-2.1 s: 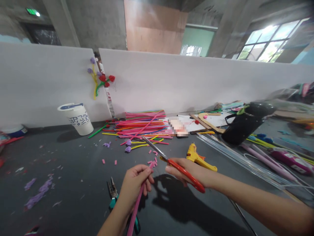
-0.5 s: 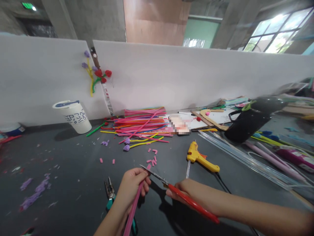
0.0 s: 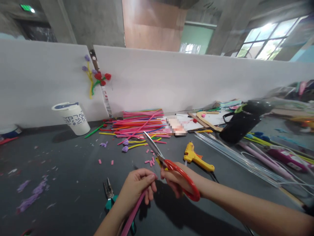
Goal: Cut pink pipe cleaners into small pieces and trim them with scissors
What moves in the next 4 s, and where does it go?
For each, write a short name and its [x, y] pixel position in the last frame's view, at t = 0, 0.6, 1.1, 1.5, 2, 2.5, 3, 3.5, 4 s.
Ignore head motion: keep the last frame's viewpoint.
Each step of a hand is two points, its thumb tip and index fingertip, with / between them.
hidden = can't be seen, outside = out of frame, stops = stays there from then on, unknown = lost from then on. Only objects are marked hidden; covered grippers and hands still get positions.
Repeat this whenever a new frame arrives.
red-handled scissors: [169, 165] [163, 174] [163, 175] [166, 161] [174, 184] [172, 185] [170, 185] [168, 165] [161, 169]
bunch of pink pipe cleaners: [138, 205] [137, 213] [137, 213] [136, 203] [132, 202] [132, 201] [132, 202] [136, 201] [137, 210]
left hand: [155, 174]/[156, 180] [161, 184]/[160, 192] [161, 185]/[160, 191] [153, 173]/[152, 180] [146, 166]/[146, 172] [146, 166]/[145, 173] [145, 168]/[145, 176] [151, 170]/[152, 176] [159, 179]/[159, 186]
right hand: [161, 173]/[165, 182] [163, 182]/[164, 185] [166, 185]/[166, 186] [162, 171]/[168, 174] [170, 192]/[181, 199] [167, 192]/[179, 198] [164, 189]/[180, 198] [162, 175]/[169, 179] [162, 179]/[162, 182]

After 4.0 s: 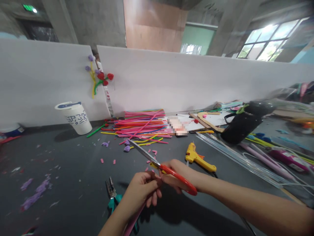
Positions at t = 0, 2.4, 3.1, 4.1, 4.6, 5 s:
red-handled scissors: [164, 168] [174, 186] [168, 164] [172, 169] [177, 186] [176, 186]
bunch of pink pipe cleaners: [140, 208] [134, 199] [140, 202] [137, 188] [137, 192] [137, 193]
left hand: [162, 178]/[162, 185] [148, 167]/[147, 173] [157, 173]/[157, 180] [147, 165]/[149, 170] stops
right hand: [165, 179]/[165, 182] [169, 191]/[182, 201] [163, 172]/[166, 178] [167, 178]/[176, 182] [172, 193]/[184, 200] [171, 192]/[183, 201]

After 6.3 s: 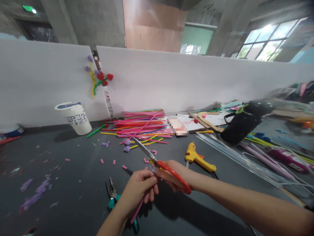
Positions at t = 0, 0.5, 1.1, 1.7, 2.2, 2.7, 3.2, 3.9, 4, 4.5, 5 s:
red-handled scissors: [162, 165] [164, 164] [177, 180] [175, 185] [174, 185] [171, 184] [165, 166] [168, 164] [168, 162] [177, 186] [176, 186]
bunch of pink pipe cleaners: [142, 201] [143, 199] [138, 184] [138, 187] [139, 187] [138, 189] [145, 198] [151, 190] [150, 177] [144, 174] [143, 175]
left hand: [159, 176]/[158, 186] [159, 177]/[161, 185] [145, 164]/[148, 169] [148, 166]/[149, 173] [148, 167]/[149, 175] [147, 170]/[149, 177] [161, 178]/[160, 189] [161, 178]/[161, 186] [156, 173]/[157, 181] [149, 167]/[151, 172] [148, 166]/[150, 173]
right hand: [159, 174]/[162, 178] [163, 175]/[164, 177] [172, 185]/[182, 190] [171, 192]/[181, 200] [169, 193]/[183, 199] [164, 185]/[180, 196] [162, 176]/[164, 180] [164, 173]/[169, 176] [164, 171]/[170, 175] [173, 194]/[184, 199] [172, 193]/[182, 199]

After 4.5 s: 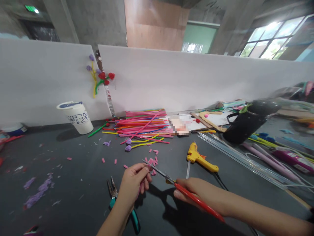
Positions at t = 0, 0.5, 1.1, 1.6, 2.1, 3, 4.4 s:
red-handled scissors: [179, 186] [178, 187] [176, 185] [175, 182] [166, 170] [174, 163] [175, 185]
bunch of pink pipe cleaners: [145, 174] [145, 175] [145, 176] [142, 184] [156, 183] [153, 169] [146, 174]
left hand: [150, 167]/[152, 172] [150, 166]/[152, 173] [150, 167]/[151, 176] [150, 168]/[152, 175] [162, 180]/[161, 190] [155, 170]/[157, 177] [149, 167]/[150, 177]
right hand: [175, 194]/[186, 199] [174, 194]/[184, 200] [172, 193]/[186, 200] [169, 185]/[181, 194] [161, 179]/[166, 183] [168, 172]/[175, 178] [170, 193]/[185, 200]

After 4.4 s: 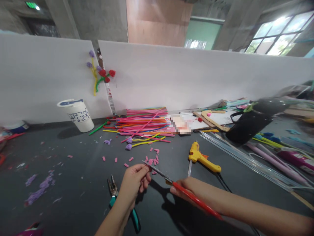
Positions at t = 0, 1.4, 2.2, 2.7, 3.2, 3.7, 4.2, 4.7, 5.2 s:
red-handled scissors: [177, 186] [167, 169] [170, 165] [181, 185] [180, 186] [178, 185] [175, 185] [174, 172] [167, 169]
bunch of pink pipe cleaners: [146, 173] [161, 182] [164, 181] [148, 164] [148, 166] [148, 165] [149, 171] [152, 171] [158, 179]
left hand: [150, 166]/[150, 176] [165, 181]/[165, 191] [165, 182]/[165, 192] [150, 165]/[153, 170] [150, 165]/[152, 173] [150, 165]/[152, 172] [149, 168]/[150, 175] [153, 168]/[156, 174] [162, 178]/[162, 188]
right hand: [171, 193]/[187, 200] [167, 180]/[168, 185] [171, 176]/[172, 179] [177, 193]/[187, 196] [173, 193]/[184, 199] [172, 192]/[185, 199] [169, 191]/[184, 200] [168, 175]/[176, 192] [163, 177]/[165, 184]

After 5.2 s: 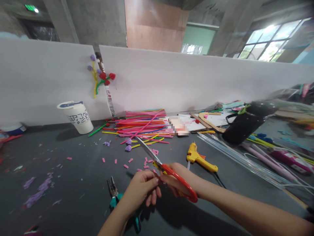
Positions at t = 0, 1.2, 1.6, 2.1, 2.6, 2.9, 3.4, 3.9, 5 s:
red-handled scissors: [166, 169] [172, 164] [179, 185] [178, 186] [178, 186] [178, 185] [179, 186] [177, 185] [178, 177]
bunch of pink pipe cleaners: [158, 179] [153, 166] [147, 161] [148, 161] [148, 162] [148, 161] [148, 162] [148, 163] [150, 170]
left hand: [162, 178]/[161, 187] [154, 169]/[156, 176] [147, 163]/[149, 168] [148, 165]/[150, 171] [148, 165]/[149, 174] [148, 165]/[149, 174] [149, 165]/[149, 172] [149, 165]/[150, 174] [150, 165]/[152, 172]
right hand: [162, 177]/[164, 184] [168, 173]/[175, 177] [174, 192]/[184, 197] [173, 194]/[186, 197] [174, 192]/[185, 198] [174, 193]/[186, 198] [174, 191]/[185, 199] [172, 192]/[185, 198] [170, 175]/[179, 197]

